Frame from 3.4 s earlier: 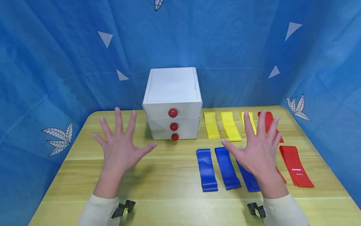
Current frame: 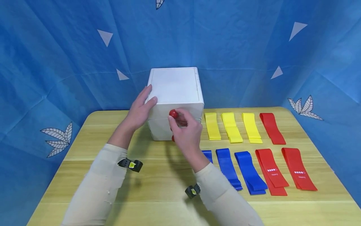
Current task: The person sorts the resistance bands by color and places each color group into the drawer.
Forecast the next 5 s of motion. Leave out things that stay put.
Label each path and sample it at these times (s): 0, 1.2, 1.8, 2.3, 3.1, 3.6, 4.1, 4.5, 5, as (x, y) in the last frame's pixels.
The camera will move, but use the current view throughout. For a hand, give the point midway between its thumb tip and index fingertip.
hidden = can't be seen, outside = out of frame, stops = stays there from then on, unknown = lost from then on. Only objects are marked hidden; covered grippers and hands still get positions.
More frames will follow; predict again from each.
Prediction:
white drawer with red knob: (174, 111) (174, 118) (173, 122) (173, 126) (173, 135) (173, 142) (173, 149) (172, 152) (171, 152)
right hand: (173, 114) (173, 123) (173, 128) (174, 132) (173, 142) (173, 150) (174, 157) (173, 160) (177, 164)

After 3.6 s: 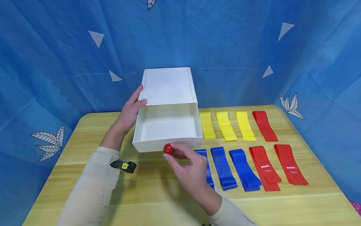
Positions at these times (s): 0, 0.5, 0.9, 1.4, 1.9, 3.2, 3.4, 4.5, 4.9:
white drawer with red knob: (168, 143) (169, 150) (168, 153) stops
right hand: (168, 150) (169, 157) (168, 160) (173, 164) (189, 167) (202, 146) (201, 147) (202, 151) (203, 151)

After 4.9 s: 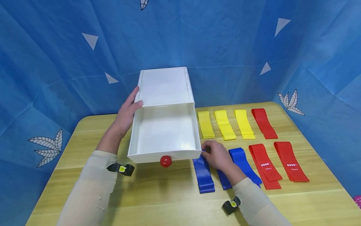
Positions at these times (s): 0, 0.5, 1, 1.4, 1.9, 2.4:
blue resistance band: (203, 171) (203, 171) (201, 160) (205, 140) (206, 121) (198, 102)
right hand: (202, 151) (204, 151) (211, 144) (215, 133) (221, 108) (211, 86)

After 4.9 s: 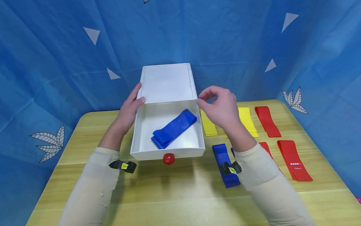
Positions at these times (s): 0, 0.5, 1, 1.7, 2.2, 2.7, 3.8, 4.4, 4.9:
blue resistance band: (224, 162) (224, 162) (224, 162) (224, 162) (224, 162) (226, 166) (224, 139) (222, 111) (210, 98)
right hand: (200, 100) (221, 105) (224, 122) (222, 138) (221, 144) (222, 147) (228, 129) (230, 100) (218, 85)

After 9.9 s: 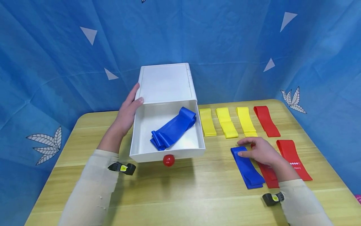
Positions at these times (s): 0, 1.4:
blue resistance band: (247, 168) (239, 150)
right hand: (238, 148) (241, 138)

